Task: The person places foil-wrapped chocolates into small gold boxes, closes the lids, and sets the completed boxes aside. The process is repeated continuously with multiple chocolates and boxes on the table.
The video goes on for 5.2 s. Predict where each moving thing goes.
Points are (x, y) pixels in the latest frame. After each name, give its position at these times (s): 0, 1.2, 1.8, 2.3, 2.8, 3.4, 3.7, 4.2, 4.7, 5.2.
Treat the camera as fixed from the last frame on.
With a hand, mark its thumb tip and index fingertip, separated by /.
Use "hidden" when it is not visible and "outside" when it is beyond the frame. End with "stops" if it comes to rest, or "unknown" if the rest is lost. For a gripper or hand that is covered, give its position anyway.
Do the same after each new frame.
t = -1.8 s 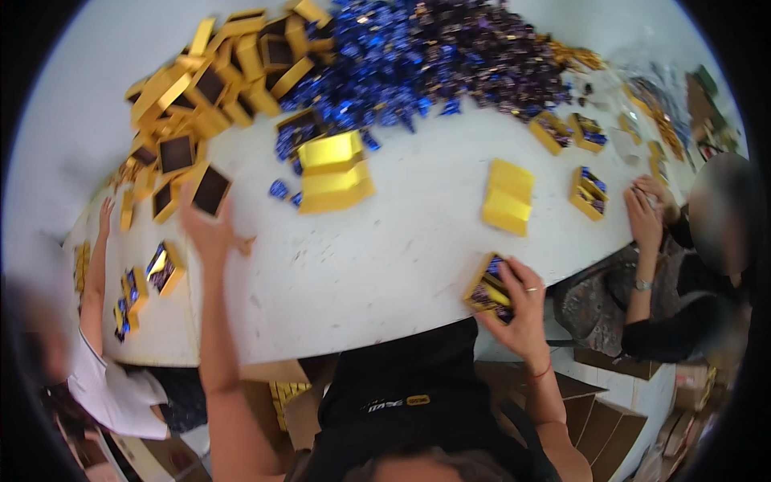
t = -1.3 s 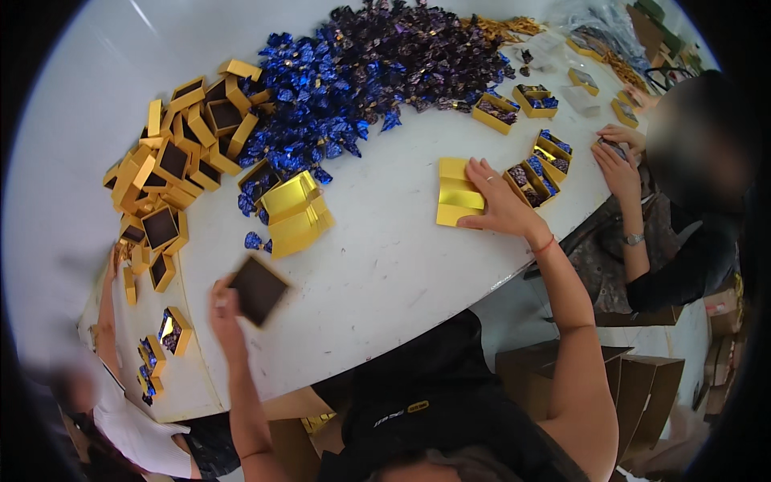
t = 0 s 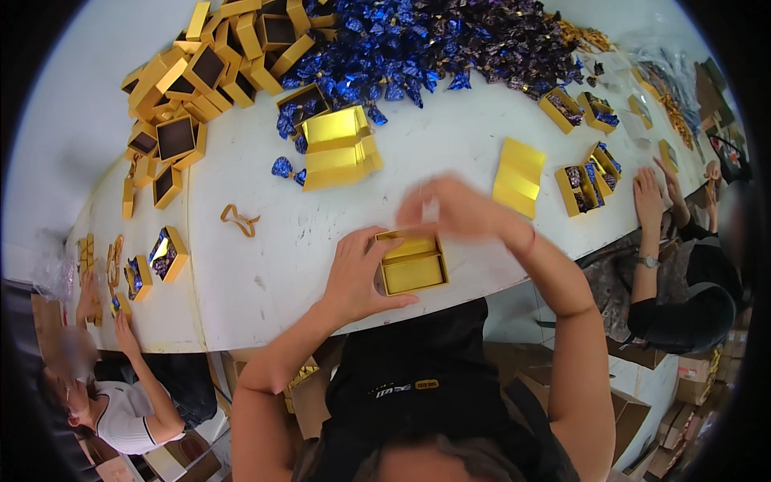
small gold box: (412, 261) (409, 257) (414, 255) (419, 258) (579, 208) (592, 183) stops
small gold box: (178, 140) (178, 140) (178, 140) (178, 140) (167, 137) (371, 225) (363, 214) stops
folded gold card divider: (412, 261) (411, 260) (413, 260) (416, 259) (580, 208) (592, 183) stops
folded gold card divider: (519, 176) (519, 176) (519, 176) (519, 176) (519, 176) (511, 179) (502, 189) (507, 196) (502, 208) (509, 215)
stack of gold card dividers: (518, 178) (518, 178) (518, 178) (518, 178) (518, 178) (518, 178) (503, 191) (509, 199) (504, 211) (510, 218)
blue foil-wrapped chocolate: hidden (405, 241) (409, 240) (409, 242) (515, 208) (605, 177) stops
dark purple foil-wrapped chocolate: hidden hidden (479, 125) (415, 277) (575, 210) (591, 184) stops
left hand: (409, 298)/(398, 241) (408, 288)/(394, 244) (420, 293)/(397, 241) (391, 247)/(385, 230) (167, 162)/(166, 156) (369, 260)/(376, 239) (489, 229)/(496, 171) (486, 237)/(499, 150) (477, 248)/(490, 163) (483, 237)/(493, 191)
right hand: (408, 230)/(407, 225) (442, 237)/(421, 243) (474, 127)/(469, 110) (424, 293)/(425, 279) (567, 223)/(579, 208) (505, 218)/(514, 146) (501, 223)/(510, 157) (503, 236)/(511, 157) (497, 252)/(501, 168) (498, 246)/(502, 186)

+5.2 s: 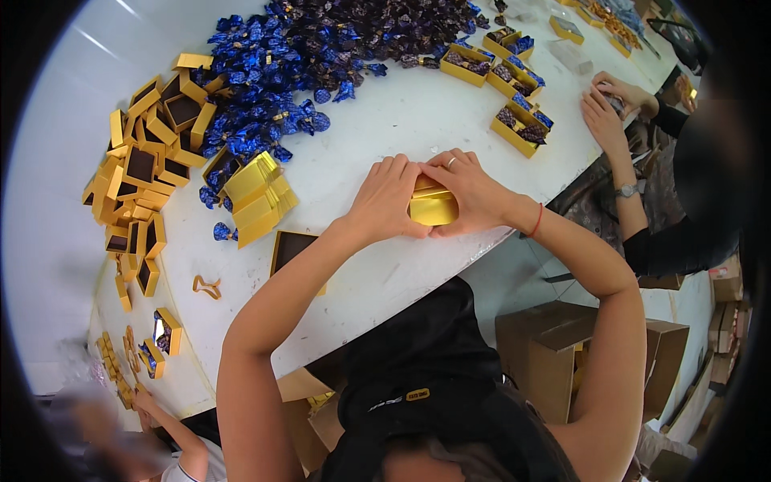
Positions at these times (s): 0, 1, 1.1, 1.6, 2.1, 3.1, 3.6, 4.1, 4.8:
small gold box: (294, 253) (294, 253) (294, 253) (294, 253) (327, 265) (343, 291) (343, 291) (349, 298) (361, 289)
folded gold card divider: (432, 200) (403, 157) (409, 157) (439, 145) (462, 116) (343, 277) (329, 273) (344, 281) (369, 291)
stack of gold card dividers: (432, 202) (396, 169) (391, 167) (384, 168) stops
left hand: (421, 229)/(415, 179) (381, 157)/(366, 151) (381, 163)/(362, 156) (346, 150)/(324, 132) (333, 321)/(284, 264) (346, 291)/(332, 267) (347, 310)/(321, 257) (363, 334)/(302, 267) (371, 324)/(357, 285)
right hand: (438, 233)/(420, 172) (416, 151)/(431, 131) (414, 156)/(432, 133) (448, 142)/(448, 126) (462, 121)/(465, 120) (353, 263)/(341, 216) (334, 252)/(335, 216) (365, 282)/(347, 275) (379, 285)/(378, 280)

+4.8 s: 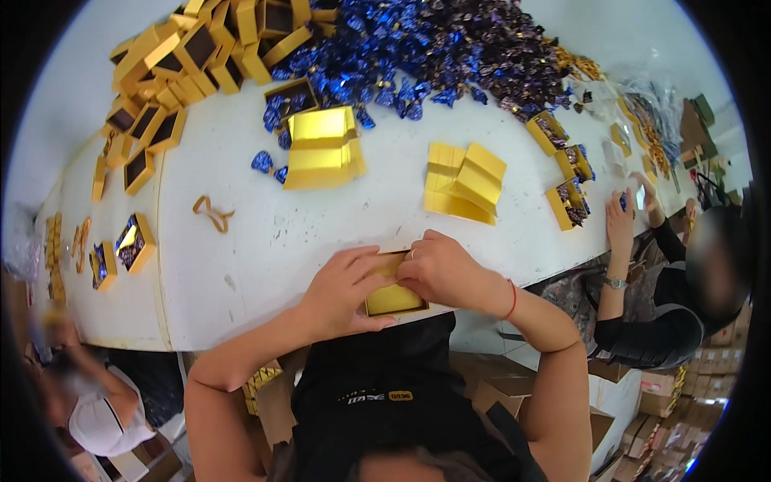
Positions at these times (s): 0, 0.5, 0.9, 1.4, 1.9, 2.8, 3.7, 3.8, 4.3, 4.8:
small gold box: (395, 283) (406, 260) (410, 263) (409, 258) (407, 262) (557, 227) stops
small gold box: (166, 129) (166, 129) (166, 129) (166, 129) (166, 129) (317, 256) (365, 275) (377, 275) (377, 270) (381, 269)
folded gold card divider: (394, 287) (407, 260) (415, 267) (413, 260) (409, 261) (558, 227) stops
folded gold card divider: (479, 180) (479, 180) (479, 180) (479, 180) (479, 180) (471, 186) (363, 276) (378, 277) (377, 270) (382, 272)
dark purple foil-wrapped chocolate: hidden (461, 91) (424, 247) (414, 240) (413, 245) (565, 221) stops
blue foil-wrapped chocolate: hidden hidden hidden (417, 102) (395, 281) (557, 227) stops
blue foil-wrapped chocolate: hidden hidden hidden hidden hidden (444, 97) (444, 97) (444, 97) (444, 102) (376, 259)
left hand: (387, 320)/(395, 278) (399, 296)/(407, 260) (404, 299)/(406, 263) (402, 297)/(405, 258) (395, 297)/(395, 229) (329, 292)/(330, 289) (361, 296)/(355, 256) (356, 278)/(350, 266) (360, 274)/(349, 236) (361, 274)/(361, 258)
right hand: (409, 285)/(410, 280) (457, 82)/(471, 87) (427, 253)/(425, 246) (413, 109)/(419, 90) (416, 300)/(405, 289) (473, 193)/(477, 173) (373, 274)/(372, 268) (379, 262)/(372, 256) (440, 99)/(449, 91) (413, 93)/(412, 77)

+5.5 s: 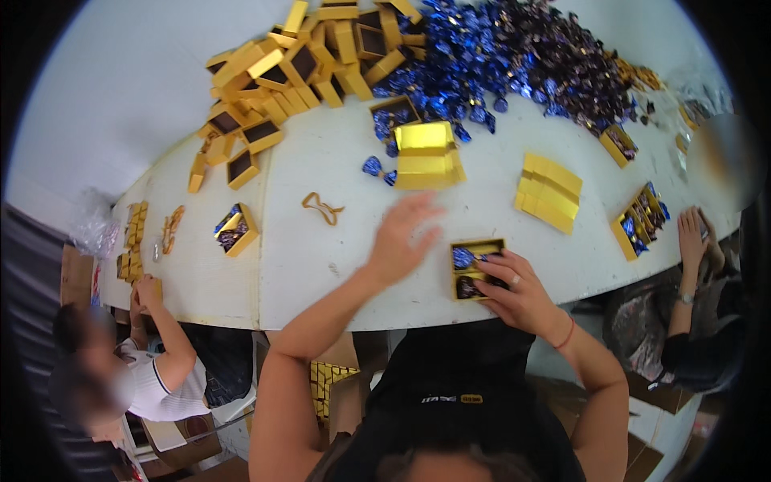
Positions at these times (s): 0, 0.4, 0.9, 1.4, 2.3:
small gold box: (478, 270) (613, 244) (638, 185) hidden hidden
small gold box: (261, 134) (250, 143) (475, 265) (475, 272) (462, 268)
folded gold card divider: (478, 270) (613, 244) (638, 185) hidden hidden
folded gold card divider: (551, 192) (551, 192) (547, 197) (493, 266) (468, 266)
blue foil-wrapped chocolate: (472, 257) (617, 231) (643, 179) hidden hidden
dark purple foil-wrapped chocolate: (472, 287) (609, 245) (637, 184) hidden hidden
left hand: (430, 224)/(431, 211) (247, 158)/(247, 159) (438, 288)/(445, 286) (467, 295)/(457, 204) (465, 265)/(453, 259)
right hand: (484, 307)/(480, 285) (610, 264)/(614, 251) (543, 209)/(548, 184) (505, 254)/(502, 244) (488, 105)/(477, 101)

